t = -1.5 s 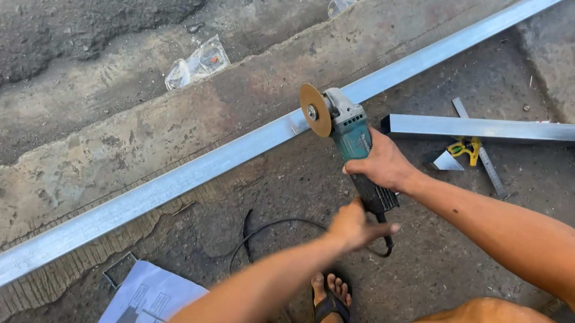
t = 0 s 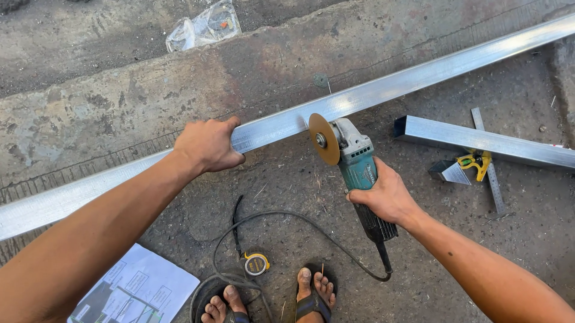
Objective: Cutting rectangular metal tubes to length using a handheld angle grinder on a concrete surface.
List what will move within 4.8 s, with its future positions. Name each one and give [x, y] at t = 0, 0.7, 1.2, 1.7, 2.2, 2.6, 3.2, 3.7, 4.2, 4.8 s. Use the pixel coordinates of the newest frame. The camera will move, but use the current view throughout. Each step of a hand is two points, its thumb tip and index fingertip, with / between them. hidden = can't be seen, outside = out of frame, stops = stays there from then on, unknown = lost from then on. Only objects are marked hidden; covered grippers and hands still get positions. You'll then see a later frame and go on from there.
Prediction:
teal angle grinder: [358, 170] [359, 173] [359, 173] [359, 172] [359, 171] [358, 170] [358, 166] [359, 163] [354, 159] [367, 163]
long rectangular metal tube: [292, 122] [291, 123] [288, 127] [290, 128] [289, 129] [288, 132] [290, 131] [291, 135] [293, 137] [293, 130]
left hand: [244, 157]/[235, 132] [241, 158]/[234, 134] [238, 161]/[234, 141] [237, 162]/[234, 139] [243, 164]/[235, 139] [243, 167]/[238, 141] [243, 168]/[238, 141] [247, 170]/[237, 146] [246, 174]/[239, 149] [252, 167]/[240, 141]
right hand: [349, 200]/[359, 177] [350, 205]/[359, 183] [348, 206]/[360, 186] [347, 205]/[360, 185] [347, 203]/[360, 182] [344, 202]/[360, 181] [343, 200]/[360, 179] [341, 197]/[358, 174] [340, 187]/[358, 164] [356, 194]/[370, 171]

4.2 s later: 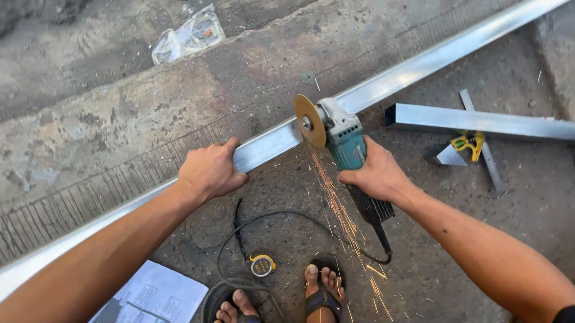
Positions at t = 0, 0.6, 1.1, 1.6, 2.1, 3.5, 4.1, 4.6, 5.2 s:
teal angle grinder: [349, 151] [361, 152] [357, 159] [355, 157] [353, 150] [354, 149] [352, 148] [351, 146] [348, 138]
long rectangular metal tube: [286, 135] [285, 128] [281, 123] [281, 125] [282, 127] [281, 131] stops
left hand: [244, 176]/[234, 152] [249, 168]/[234, 144] [236, 162]/[229, 137] [235, 163]/[230, 138] [241, 166]/[231, 144] [246, 168]/[234, 145] [245, 171]/[233, 147] [243, 170]/[235, 148] [241, 174]/[234, 150]
right hand: [337, 179]/[352, 156] [353, 185]/[365, 161] [351, 193]/[364, 174] [349, 192]/[361, 174] [344, 187]/[360, 165] [342, 186]/[360, 162] [344, 184]/[359, 160] [342, 182]/[358, 160] [336, 177]/[353, 150]

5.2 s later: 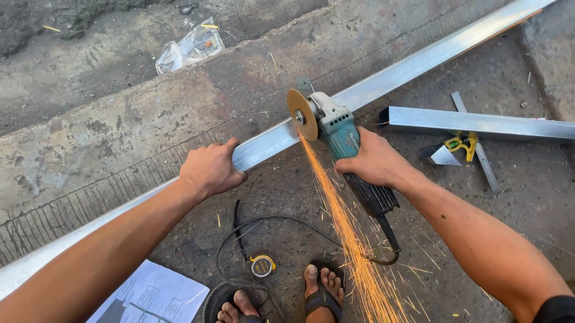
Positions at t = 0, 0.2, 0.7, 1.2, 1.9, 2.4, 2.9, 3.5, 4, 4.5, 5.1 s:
teal angle grinder: [343, 137] [344, 143] [343, 132] [368, 150] [361, 164] [362, 163] [360, 165] [356, 160] [352, 160] [346, 160] [344, 155]
long rectangular metal tube: [280, 136] [280, 137] [283, 137] [289, 129] [286, 132] [290, 143] [288, 140] [286, 138] [285, 140] stops
left hand: [242, 174]/[235, 152] [243, 174]/[235, 152] [243, 178]/[234, 154] [225, 183]/[228, 149] [236, 175]/[226, 151] [248, 187]/[235, 164] [243, 182]/[233, 160] [241, 178]/[233, 156] [238, 180]/[235, 156] stops
right hand: [332, 174]/[348, 149] [335, 179]/[350, 155] [337, 165]/[347, 142] [361, 184]/[367, 158] [357, 195]/[368, 177] [357, 197]/[368, 178] [358, 199]/[368, 180] [351, 194]/[365, 174] [346, 193]/[361, 173] [340, 192]/[355, 174] [334, 191]/[353, 170]

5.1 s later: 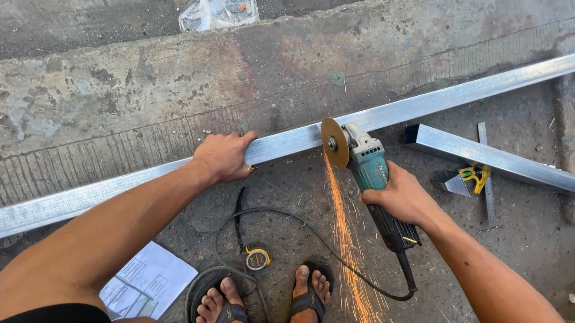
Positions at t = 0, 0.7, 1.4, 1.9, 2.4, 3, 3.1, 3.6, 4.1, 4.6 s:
teal angle grinder: [371, 170] [369, 166] [368, 158] [366, 150] [371, 170] [370, 170] [369, 168] [368, 160] [366, 155] [399, 155]
right hand: [354, 205]/[375, 187] [353, 200]/[373, 181] [351, 192]/[370, 173] [349, 180]/[369, 161] [350, 204]/[374, 185] [350, 202]/[376, 184] [351, 199]/[373, 182] [350, 192]/[372, 174] [348, 183]/[370, 166] [382, 182]/[396, 165]

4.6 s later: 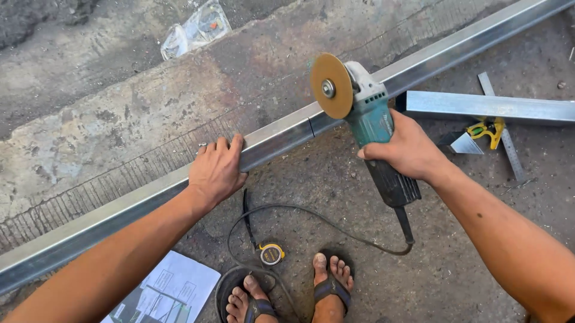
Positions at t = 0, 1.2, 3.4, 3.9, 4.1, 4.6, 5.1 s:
teal angle grinder: [373, 124] [404, 163] hidden hidden hidden [396, 116] [385, 160]
yellow tape measure with black strap: [271, 254] [271, 254] [271, 254] [168, 270] [118, 277] hidden hidden
left hand: [242, 174]/[237, 144] [229, 179]/[224, 156] [246, 178]/[227, 150] [258, 253]/[254, 241] [143, 268]/[113, 266] [98, 293]/[66, 301] [237, 187]/[231, 164]
right hand: [360, 154]/[374, 135] [391, 184]/[403, 169] unknown

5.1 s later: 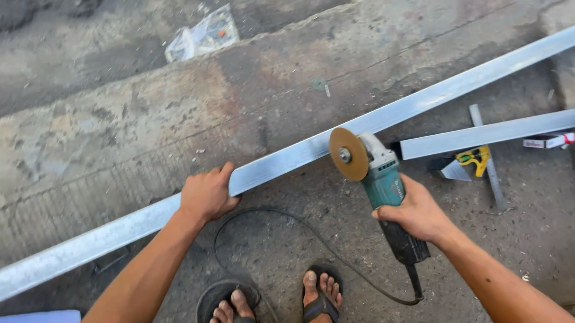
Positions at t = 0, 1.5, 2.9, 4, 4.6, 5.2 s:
teal angle grinder: [385, 186] [363, 190] [359, 178] [352, 161] [358, 178] [355, 178]
long rectangular metal tube: [305, 151] [295, 155] [294, 157] stops
right hand: [374, 218]/[382, 197] [357, 220]/[368, 200] [347, 209]/[364, 189] [337, 193]/[357, 172] [345, 208]/[364, 188] [339, 210]/[361, 187]

